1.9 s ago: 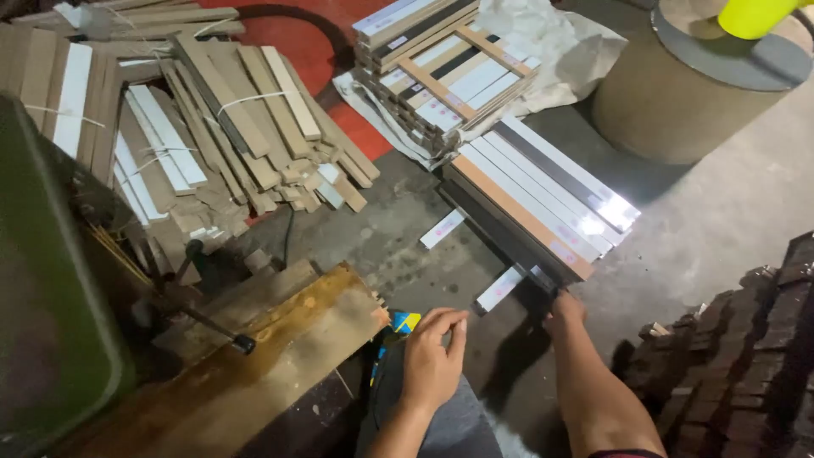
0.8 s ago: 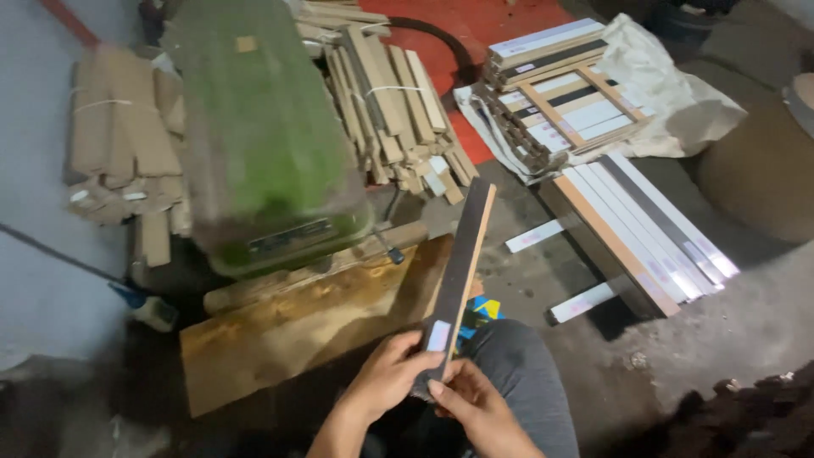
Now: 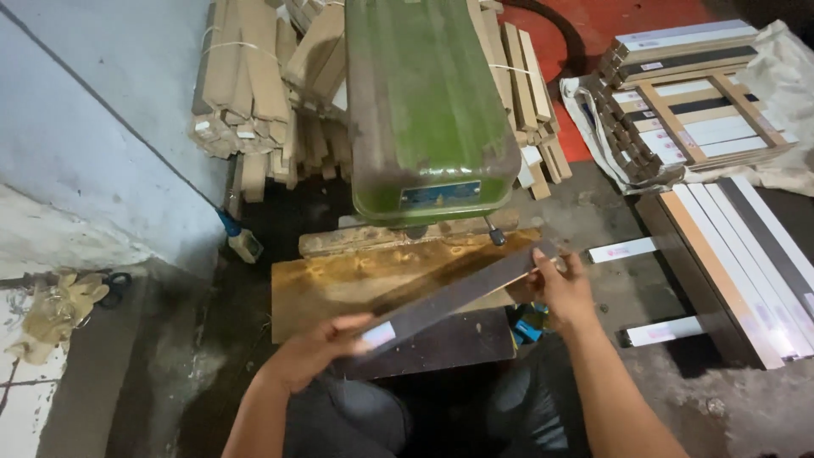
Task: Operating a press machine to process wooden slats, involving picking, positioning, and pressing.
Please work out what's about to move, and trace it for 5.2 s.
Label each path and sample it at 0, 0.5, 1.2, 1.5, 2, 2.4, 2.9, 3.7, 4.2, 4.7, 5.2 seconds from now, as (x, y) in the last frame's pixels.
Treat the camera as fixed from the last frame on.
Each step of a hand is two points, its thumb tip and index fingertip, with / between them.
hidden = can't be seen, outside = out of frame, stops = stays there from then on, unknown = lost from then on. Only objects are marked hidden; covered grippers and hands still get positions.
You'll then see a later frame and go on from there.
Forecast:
dark laminated wooden slats with white sticker: (448, 304) (427, 263) (417, 248) stops
press feed lever with black knobs: (496, 235) (496, 235) (496, 235) (496, 235) (496, 235) (496, 235) (496, 235) (488, 235) (481, 235) (510, 215) (512, 215)
left hand: (369, 341)/(375, 316) (326, 276)/(309, 286) (324, 264)/(305, 265) (319, 265)/(302, 260) (319, 265)/(302, 264) (325, 257)/(299, 249) (402, 265)/(399, 252) stops
right hand: (538, 251)/(545, 258) (533, 245)/(536, 246) (523, 241)/(523, 238) (527, 243)/(523, 239) (528, 242)/(522, 244) (528, 239)/(521, 245) (526, 230)/(524, 228) (465, 145)/(459, 151) (504, 145)/(503, 113) (508, 231)/(510, 217) (512, 229)/(513, 216)

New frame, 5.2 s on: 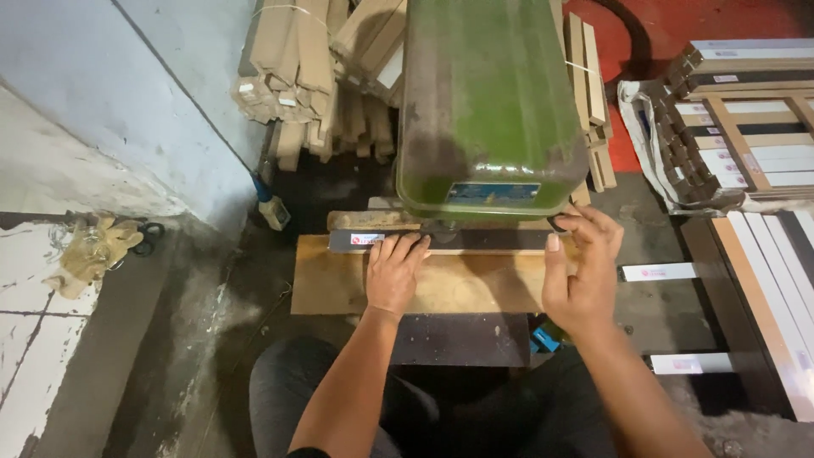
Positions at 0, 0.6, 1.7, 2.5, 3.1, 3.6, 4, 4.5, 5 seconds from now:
dark laminated wooden slats with white sticker: (444, 240) (445, 242) (443, 241) (491, 246) stops
press feed lever with black knobs: (558, 223) (591, 142) (534, 241) (534, 241) (534, 241) (532, 242) (531, 243) (528, 244) (557, 222)
left hand: (423, 254)/(427, 242) (410, 255)/(428, 243) (394, 250)/(392, 237) (380, 249)/(382, 247) (381, 246)/(380, 243) (428, 262)/(428, 245) (427, 268)/(430, 245) stops
right hand: (557, 238)/(559, 224) (590, 149)/(588, 147) (558, 244)/(564, 244) (609, 254)/(602, 256) (605, 246)/(611, 244) (526, 245)/(528, 271) (493, 137)/(487, 141) (580, 140)/(573, 111) (563, 244)/(556, 220)

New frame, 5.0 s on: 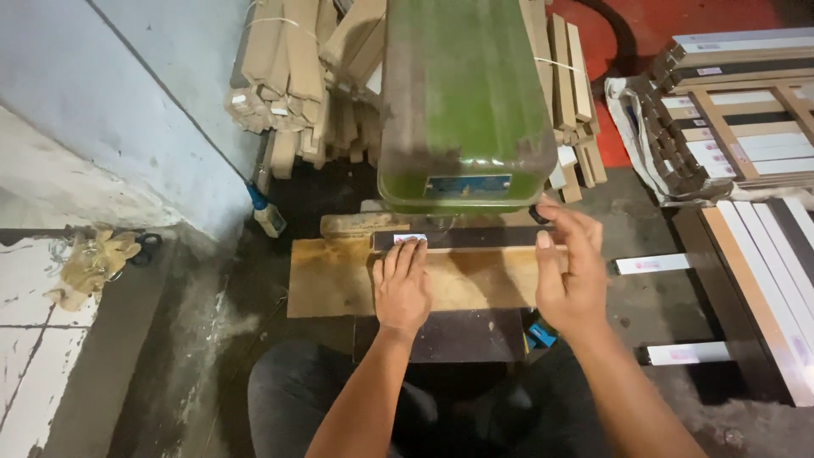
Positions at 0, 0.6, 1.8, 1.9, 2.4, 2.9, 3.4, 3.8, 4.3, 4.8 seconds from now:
dark laminated wooden slats with white sticker: (483, 238) (484, 237) (485, 238) (486, 237) (492, 240) (530, 240) stops
press feed lever with black knobs: (539, 214) (541, 212) (519, 236) (519, 236) (519, 236) (519, 236) (519, 236) (519, 236) (524, 230) (530, 222)
left hand: (422, 272)/(424, 242) (424, 272)/(426, 245) (417, 263)/(426, 245) (414, 263)/(425, 246) (378, 247)/(383, 249) (418, 243)/(420, 244) stops
right hand: (545, 235)/(537, 212) (540, 226)/(536, 208) (560, 237)/(539, 243) (593, 232)/(592, 219) (610, 240)/(598, 245) (643, 247)/(637, 249) (629, 244)/(653, 236) (530, 243)/(524, 246) (514, 219)/(519, 211) (557, 138)/(542, 121)

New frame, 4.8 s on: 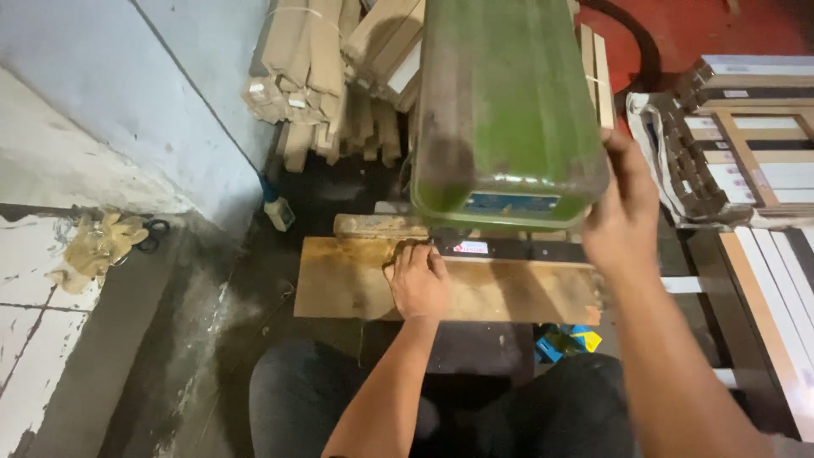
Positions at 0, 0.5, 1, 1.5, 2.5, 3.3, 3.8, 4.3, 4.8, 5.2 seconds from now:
dark laminated wooden slats with white sticker: (544, 252) (545, 252) (546, 252) (549, 251) (542, 256) (402, 247) stops
press feed lever with black knobs: (557, 239) (569, 231) (572, 230) (602, 149) (538, 248) (538, 248) (538, 248) (538, 248) (550, 244) (562, 241)
left hand: (434, 250)/(432, 254) (433, 251)/(432, 254) (437, 247)/(433, 256) (438, 248)/(432, 256) (430, 248)/(428, 253) (284, 247)/(283, 249) (288, 247)/(277, 238) (444, 274)/(438, 249) (434, 277)/(436, 250) (434, 274)/(437, 250)
right hand: (601, 156)/(585, 137) (574, 251)/(571, 228) (567, 248)/(570, 228) (602, 137)/(599, 140) (661, 275)/(657, 274) (515, 258)/(510, 262) (514, 258)/(514, 254) (579, 260)/(555, 263) (516, 183)/(511, 193) (580, 123)/(573, 90)

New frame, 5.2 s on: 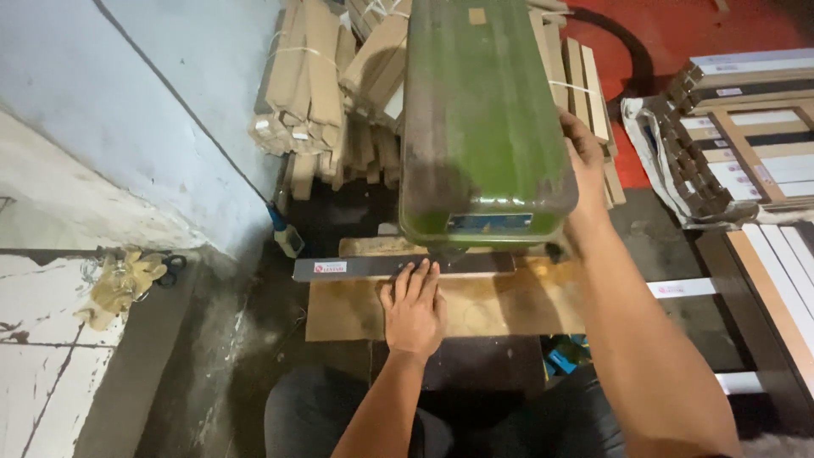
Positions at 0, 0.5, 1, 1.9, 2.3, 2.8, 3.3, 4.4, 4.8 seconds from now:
dark laminated wooden slats with white sticker: (403, 266) (403, 268) (402, 267) (403, 267) (402, 267) (403, 268) (374, 269) (356, 269) (357, 269)
press feed lever with black knobs: (553, 251) (567, 221) (556, 244) (522, 259) (531, 260) (539, 261) stops
left hand: (435, 291)/(437, 267) (437, 291)/(437, 267) (437, 296)/(440, 267) (438, 295)/(440, 267) (439, 295)/(439, 268) (424, 286)/(425, 263) (286, 275)/(266, 272) (441, 296)/(439, 266) (441, 296)/(439, 267)
right hand: (557, 139)/(548, 109) (569, 242)/(568, 214) (563, 271)/(561, 238) (578, 174)/(578, 171) (576, 154)/(535, 154) (529, 275)/(530, 285) (481, 279)/(484, 279) (466, 267)/(465, 270) (533, 274)/(533, 304)

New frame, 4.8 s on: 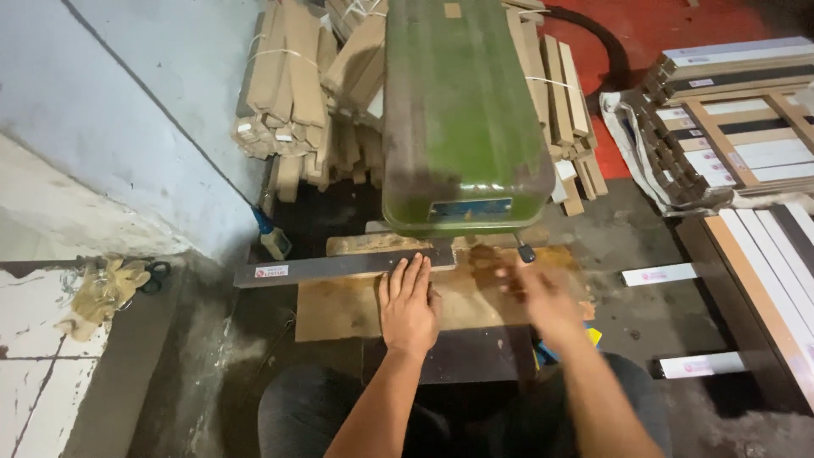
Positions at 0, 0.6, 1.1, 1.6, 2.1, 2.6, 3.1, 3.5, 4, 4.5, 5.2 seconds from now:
dark laminated wooden slats with white sticker: (346, 266) (345, 265) (345, 264) (346, 266) (348, 265) (349, 266) (350, 267) (349, 264) (347, 263) (426, 277) (504, 256)
press feed lever with black knobs: (525, 252) (537, 246) (535, 243) (544, 228) (543, 229) (554, 204) (530, 251) stops
left hand: (431, 290)/(427, 261) (430, 291)/(425, 261) (430, 288)/(427, 260) (431, 290)/(427, 259) (434, 292)/(430, 261) (435, 288)/(432, 261) (432, 290)/(433, 262) (433, 289)/(433, 261) (264, 267)/(225, 271) (339, 298)/(302, 280) (421, 268)/(415, 250)
right hand: (519, 262)/(521, 293) (484, 190)/(486, 207) (535, 141)/(533, 112) (548, 250)/(544, 231) (549, 251)/(546, 228) (553, 210)/(550, 196) (516, 152)/(531, 122) (526, 245)/(523, 238) (458, 266)/(458, 265) (541, 269)/(551, 273) (617, 248)/(616, 252)

